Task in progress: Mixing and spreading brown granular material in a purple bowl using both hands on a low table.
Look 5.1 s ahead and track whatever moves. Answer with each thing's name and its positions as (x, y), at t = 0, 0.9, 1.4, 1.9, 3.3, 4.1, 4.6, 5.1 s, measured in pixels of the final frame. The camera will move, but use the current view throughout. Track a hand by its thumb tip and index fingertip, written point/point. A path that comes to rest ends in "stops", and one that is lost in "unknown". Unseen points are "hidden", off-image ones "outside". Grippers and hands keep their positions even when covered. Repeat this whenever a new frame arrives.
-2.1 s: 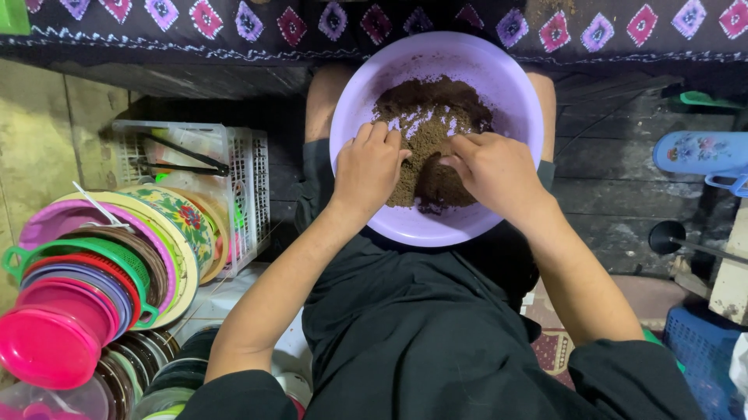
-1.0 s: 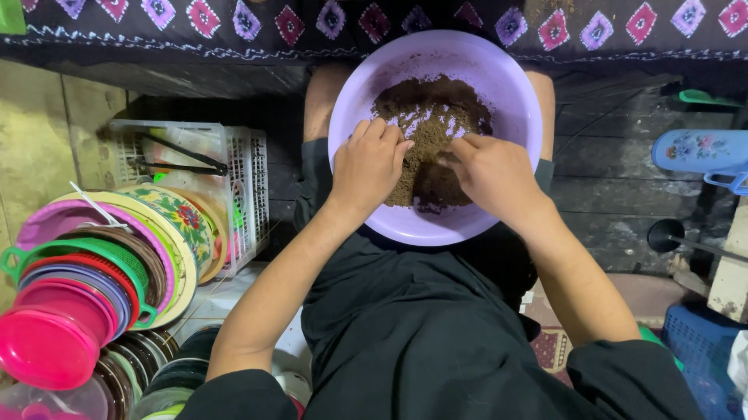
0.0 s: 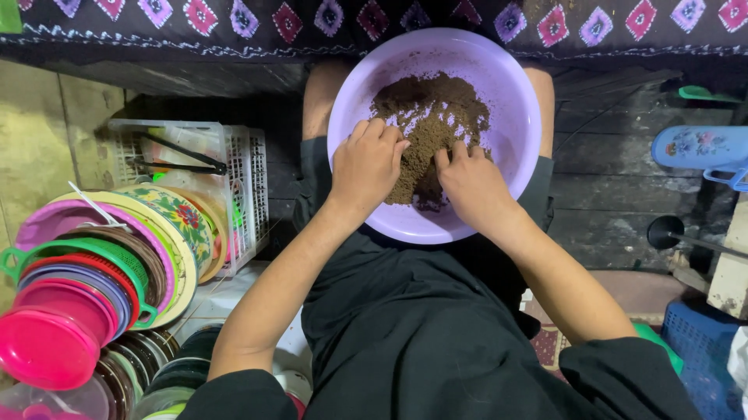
brown granular material: (429, 138) (430, 138) (430, 137) (430, 138) (428, 140) (421, 150) (421, 150) (438, 151)
left hand: (406, 142)/(396, 145) (405, 144)/(394, 147) (404, 145)/(392, 148) (406, 144)/(393, 148) (406, 146)/(397, 145) (435, 24)/(447, 18) outside (421, 128)/(421, 109)
right hand: (458, 183)/(451, 158) (462, 183)/(463, 153) (464, 173)/(462, 162) (472, 168)/(467, 159) (451, 139)/(438, 115) (442, 161)/(437, 137) (453, 155)/(438, 139) outside

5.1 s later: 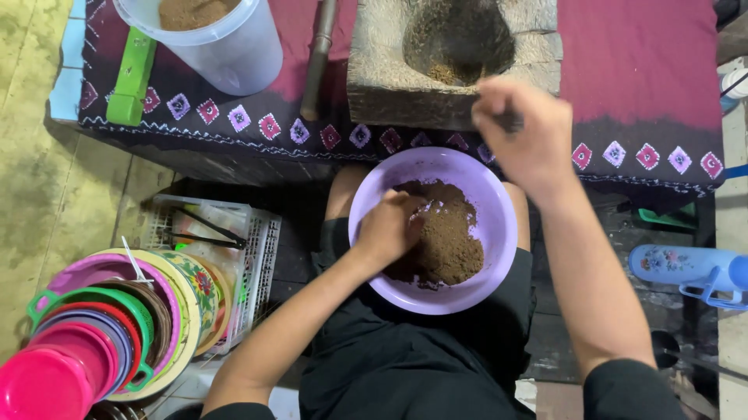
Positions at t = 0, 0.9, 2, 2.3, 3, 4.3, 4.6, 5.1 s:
left hand: (424, 217)/(425, 203) (401, 265)/(423, 224) (400, 249)/(413, 229) (399, 248)/(408, 231) (406, 244)/(406, 226) (401, 254)/(409, 215) (398, 249)/(409, 225) (405, 245)/(406, 231)
right hand: (476, 111)/(476, 93) (449, 272)/(453, 229) (466, 263)/(458, 238) (465, 258)/(451, 237) (459, 241)/(439, 232) (450, 242)/(442, 227) (448, 213)/(443, 207) (478, 110)/(463, 89)

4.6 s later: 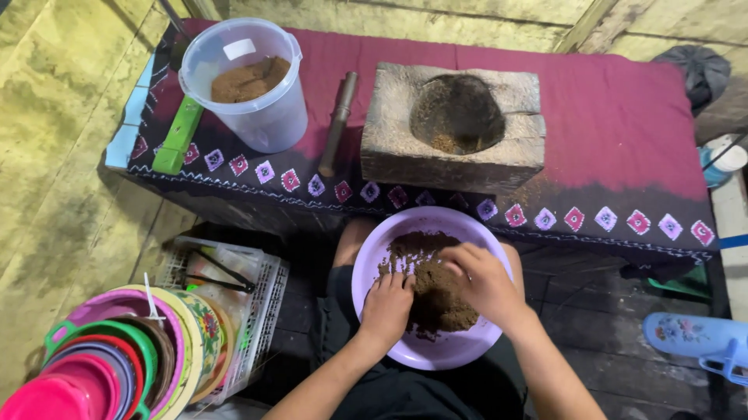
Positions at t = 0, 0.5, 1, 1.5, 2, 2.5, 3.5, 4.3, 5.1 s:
left hand: (401, 297)/(412, 274) (408, 294)/(409, 280) (418, 316)/(416, 272) (402, 309)/(416, 273) (410, 309)/(417, 275) (414, 310)/(417, 275) (415, 309)/(418, 276) (418, 308)/(418, 277) (422, 304)/(418, 276)
right hand: (447, 263)/(443, 257) (471, 174)/(457, 156) (457, 320)/(453, 291) (468, 310)/(455, 297) (467, 305)/(450, 294) (459, 315)/(462, 302) (465, 313)/(454, 296) (468, 313)/(454, 293) (449, 300)/(450, 301)

